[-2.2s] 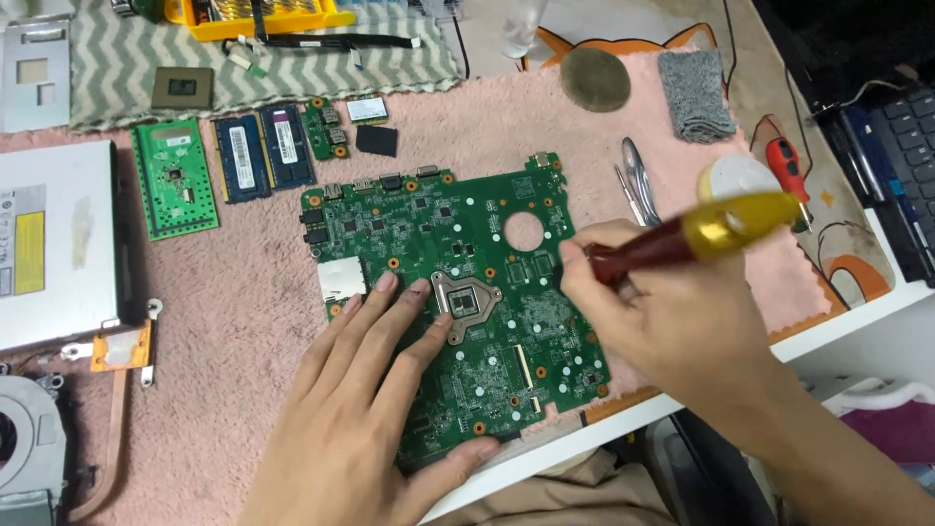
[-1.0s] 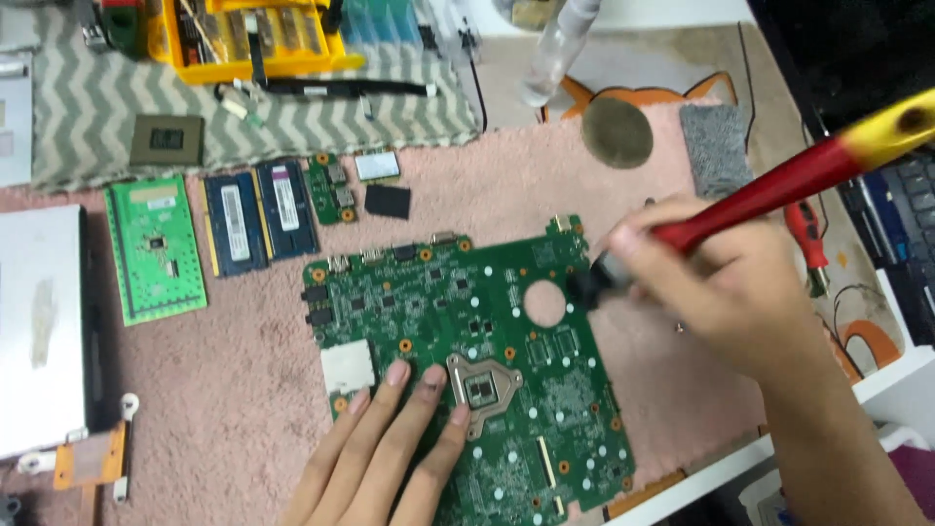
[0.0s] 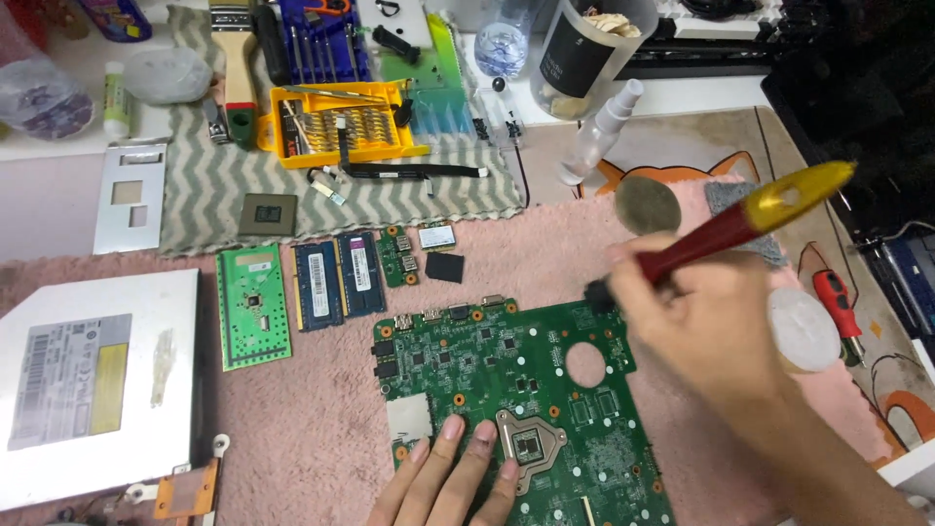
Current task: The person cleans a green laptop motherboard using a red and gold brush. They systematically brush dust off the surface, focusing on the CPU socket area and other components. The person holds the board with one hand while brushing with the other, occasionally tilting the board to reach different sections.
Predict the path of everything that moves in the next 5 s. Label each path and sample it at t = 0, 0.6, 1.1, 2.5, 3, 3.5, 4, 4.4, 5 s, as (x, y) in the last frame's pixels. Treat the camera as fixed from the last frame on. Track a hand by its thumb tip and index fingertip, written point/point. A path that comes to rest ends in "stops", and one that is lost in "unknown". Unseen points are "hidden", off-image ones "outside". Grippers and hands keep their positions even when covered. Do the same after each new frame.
red and gold brush: (716, 237) (745, 282) (687, 359) (617, 310) (594, 330) (572, 325) (559, 329) (550, 291) (465, 285)
left hand: (511, 478)/(521, 462) (510, 480)/(519, 464) (512, 485)/(519, 461) outside/(437, 501) outside/(395, 497) outside/(393, 493) outside/(397, 493) outside/(408, 498) outside/(406, 506)
right hand: (615, 264)/(606, 278) (602, 302)/(595, 268) (567, 377)/(547, 354) (504, 395)/(494, 379) (483, 394)/(460, 379) (480, 421)/(462, 403) (457, 422)/(445, 408) (431, 370)/(421, 349) (377, 387)/(369, 376)

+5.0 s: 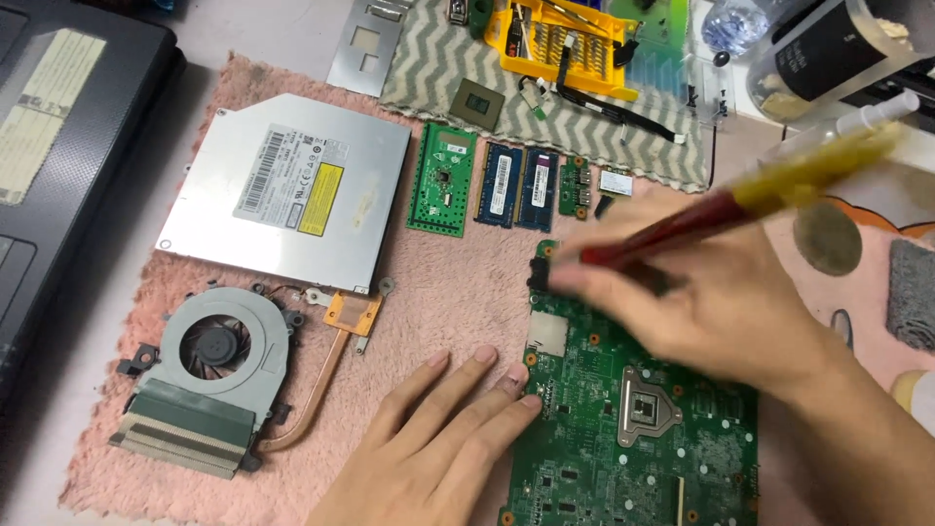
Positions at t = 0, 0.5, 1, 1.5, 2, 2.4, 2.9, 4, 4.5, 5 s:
red and gold brush: (701, 219) (738, 316) (686, 501) (699, 422) (718, 469) (700, 522) (725, 473) outside outside outside
left hand: (507, 452)/(534, 403) (510, 458)/(528, 385) outside/(503, 362) outside/(511, 377) outside/(514, 374) outside/(519, 376) outside/(521, 374) outside/(539, 380) outside/(535, 378) outside/(533, 373)
right hand: (561, 285)/(552, 274) (571, 363)/(558, 334) (530, 515)/(529, 489) (563, 456)/(551, 424) (589, 503)/(571, 466) outside/(554, 509) (578, 475)/(579, 442) outside outside outside

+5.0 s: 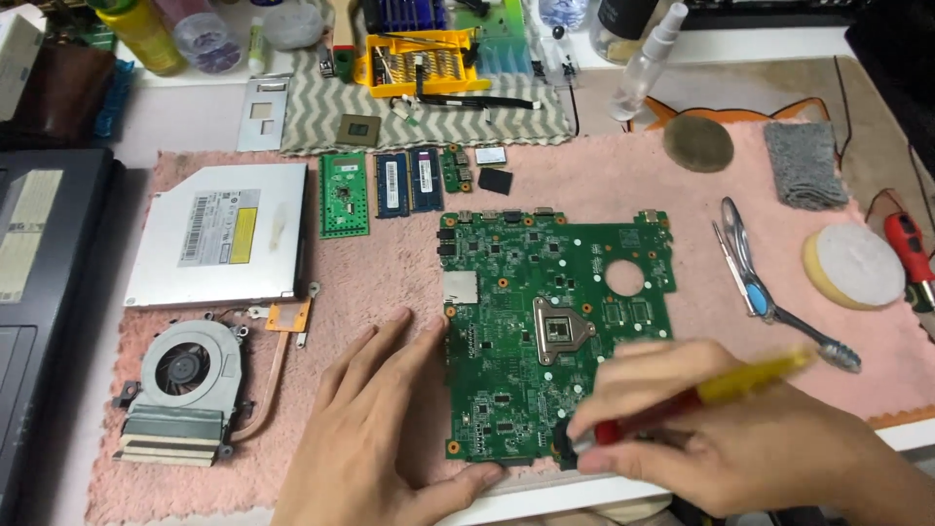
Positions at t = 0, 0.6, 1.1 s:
red and gold brush: (679, 403) (723, 415) (763, 429)
left hand: (495, 475)/(438, 319) (493, 477)/(440, 333) (483, 472)/(458, 344)
right hand: (586, 436)/(574, 432) (603, 440)/(603, 430) (629, 440)/(617, 424)

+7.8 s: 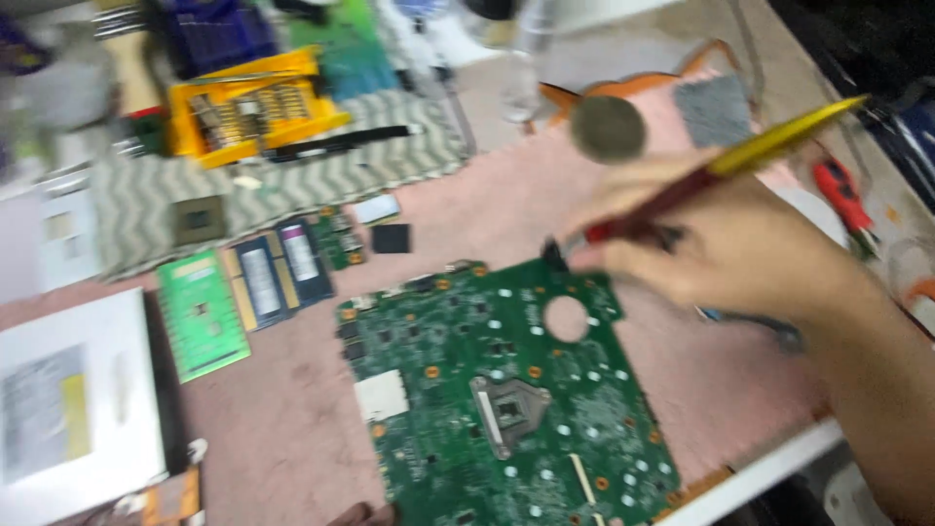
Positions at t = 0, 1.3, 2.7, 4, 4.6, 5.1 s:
green laptop motherboard: (500, 413) (500, 413) (500, 413) (327, 384) (308, 391) (346, 352)
red and gold brush: (690, 187) (465, 440) (723, 305) (842, 475) outside outside
left hand: outside/(350, 513) outside outside/(327, 462) outside/(260, 424) outside/(236, 471) outside/(300, 446)
right hand: (587, 265)/(571, 234) (415, 505)/(402, 479) (676, 332)/(621, 310) (695, 467)/(689, 407) outside outside/(482, 487)

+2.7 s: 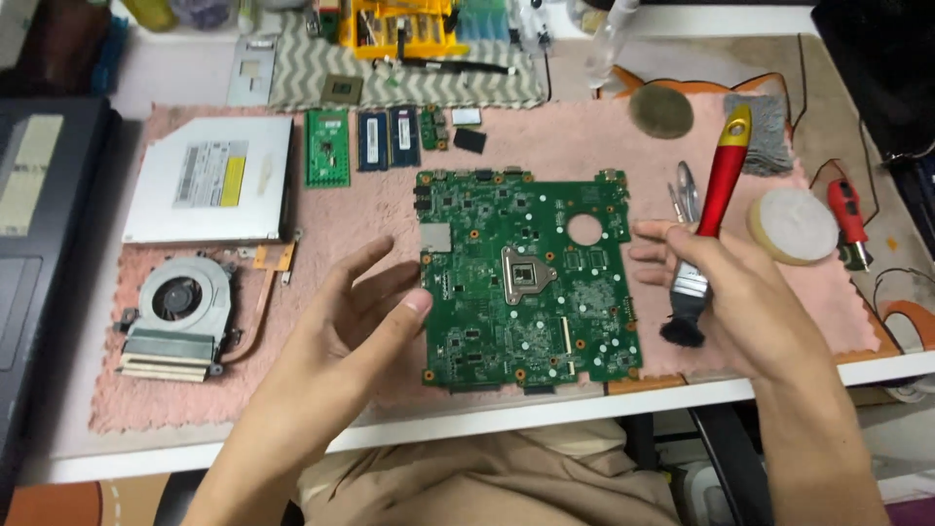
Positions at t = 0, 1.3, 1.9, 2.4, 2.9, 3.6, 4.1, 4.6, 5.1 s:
green laptop motherboard: (522, 276) (409, 195) (397, 191) (422, 191) (432, 200) (421, 211) (404, 202) (407, 209) (454, 231)
red and gold brush: (711, 219) (745, 267) (525, 438) (641, 285) (570, 385) (694, 243) (696, 213) (707, 211) (626, 323)
left hand: (415, 305)/(396, 241) (231, 252)/(363, 196) (227, 296)/(347, 208) (266, 295)/(372, 244) (293, 292)/(393, 228) (267, 284)/(355, 228) (247, 269)/(350, 211) (240, 266)/(305, 211) (325, 299)/(422, 231)
right hand: (669, 229)/(633, 222) (650, 251)/(659, 233) (419, 409)/(412, 383) (508, 248)/(508, 232) (435, 370)/(420, 359) (546, 241)/(540, 214) (562, 231)/(556, 207) (583, 224)/(577, 211) (493, 313)/(486, 273)

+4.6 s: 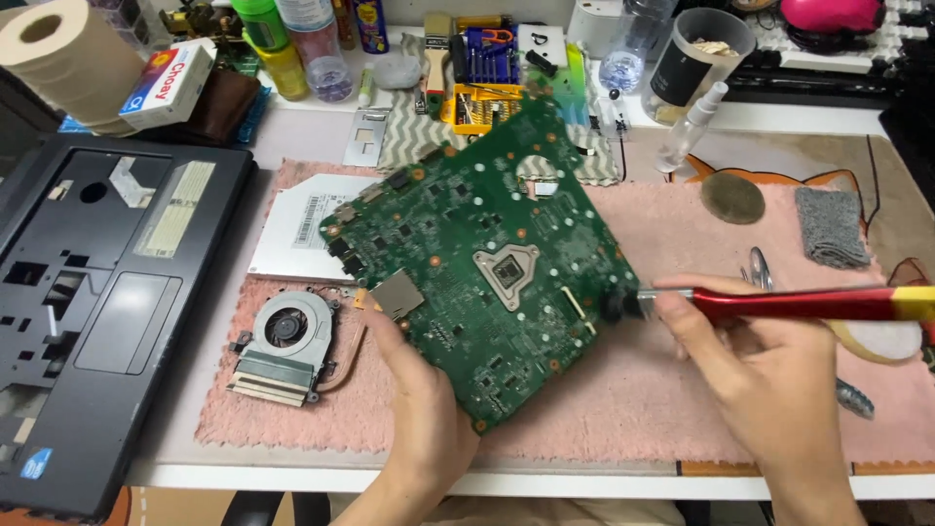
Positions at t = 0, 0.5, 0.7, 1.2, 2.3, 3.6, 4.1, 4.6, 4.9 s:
green laptop motherboard: (492, 267) (530, 294) (521, 294) (511, 288) (522, 293) (539, 300) (553, 301) (553, 332) (549, 347)
red and gold brush: (796, 304) (720, 403) (696, 408) (661, 449) (638, 373) (638, 270) (854, 158) (760, 243) (782, 254)
left hand: (365, 308)/(407, 261) (425, 343)/(515, 291) (387, 344)/(516, 290) (372, 350)/(506, 276) (382, 346)/(507, 284) (398, 319)/(517, 262) (386, 291)/(510, 257) (395, 253)/(421, 275) (419, 253)/(513, 257)
right hand: (668, 301)/(660, 288) (584, 376)/(578, 338) (565, 398)/(560, 367) (561, 375)/(562, 355) (516, 373)/(507, 344) (499, 282)/(501, 252) (763, 151)/(732, 139) (708, 278)/(688, 241) (739, 286)/(696, 283)

